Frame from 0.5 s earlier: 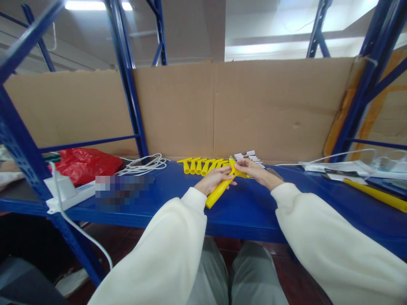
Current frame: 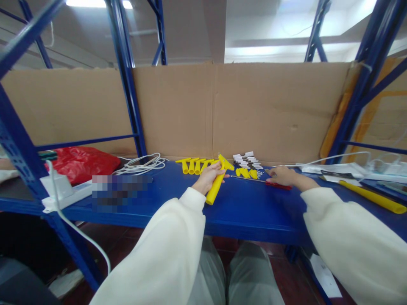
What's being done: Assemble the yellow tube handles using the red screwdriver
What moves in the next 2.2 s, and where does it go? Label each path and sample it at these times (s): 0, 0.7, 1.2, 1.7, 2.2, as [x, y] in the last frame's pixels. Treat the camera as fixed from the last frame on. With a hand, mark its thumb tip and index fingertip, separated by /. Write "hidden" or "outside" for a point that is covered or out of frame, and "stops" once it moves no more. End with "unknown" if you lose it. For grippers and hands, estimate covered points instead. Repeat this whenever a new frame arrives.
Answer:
red screwdriver: [270, 184] [269, 174] stops
right hand: [264, 179]/[267, 178] [272, 176]/[268, 175] stops

